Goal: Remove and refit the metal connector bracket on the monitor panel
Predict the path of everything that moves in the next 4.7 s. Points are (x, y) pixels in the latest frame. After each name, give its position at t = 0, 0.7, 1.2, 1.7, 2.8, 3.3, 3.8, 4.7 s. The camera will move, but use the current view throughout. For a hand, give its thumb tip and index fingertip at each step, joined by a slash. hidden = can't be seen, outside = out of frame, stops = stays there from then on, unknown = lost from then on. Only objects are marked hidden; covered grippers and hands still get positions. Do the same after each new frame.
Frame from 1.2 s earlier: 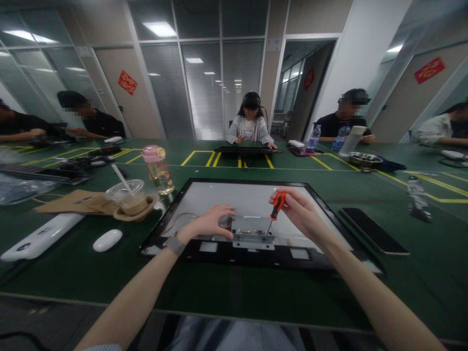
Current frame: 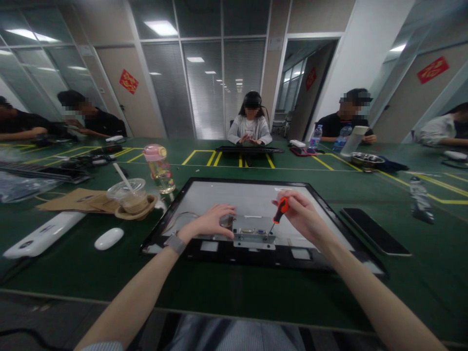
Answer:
right hand: (288, 199)/(285, 198) (289, 197)/(283, 195) (290, 197)/(284, 200) (287, 200)/(284, 201) (289, 196)/(282, 190) (289, 197)/(282, 192) (287, 197)/(277, 190) (282, 207)/(281, 198)

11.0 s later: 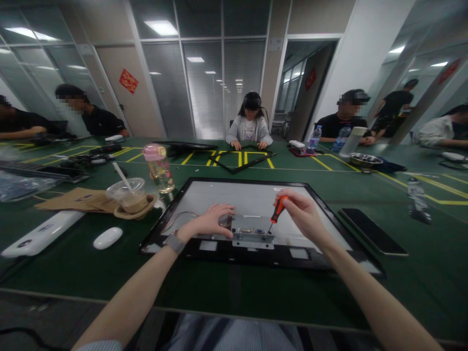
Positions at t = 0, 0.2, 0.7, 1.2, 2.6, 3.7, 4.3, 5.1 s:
right hand: (283, 200)/(277, 197) (285, 198)/(275, 193) (285, 199)/(275, 194) (285, 200)/(278, 197) (287, 201)/(284, 204) (286, 198)/(278, 196) (285, 202)/(277, 197) (287, 198)/(280, 194)

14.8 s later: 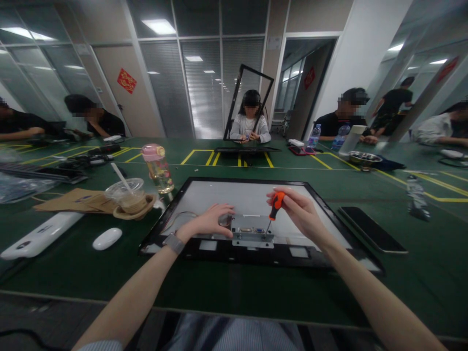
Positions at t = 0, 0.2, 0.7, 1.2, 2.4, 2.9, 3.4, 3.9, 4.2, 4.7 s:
right hand: (284, 197)/(274, 192) (279, 203)/(278, 197) (284, 199)/(277, 195) (283, 199)/(278, 194) (280, 202)/(277, 196) (282, 200)/(276, 196) (280, 201)/(277, 195) (284, 200)/(283, 198) (284, 199)/(279, 194) (283, 200)/(279, 193)

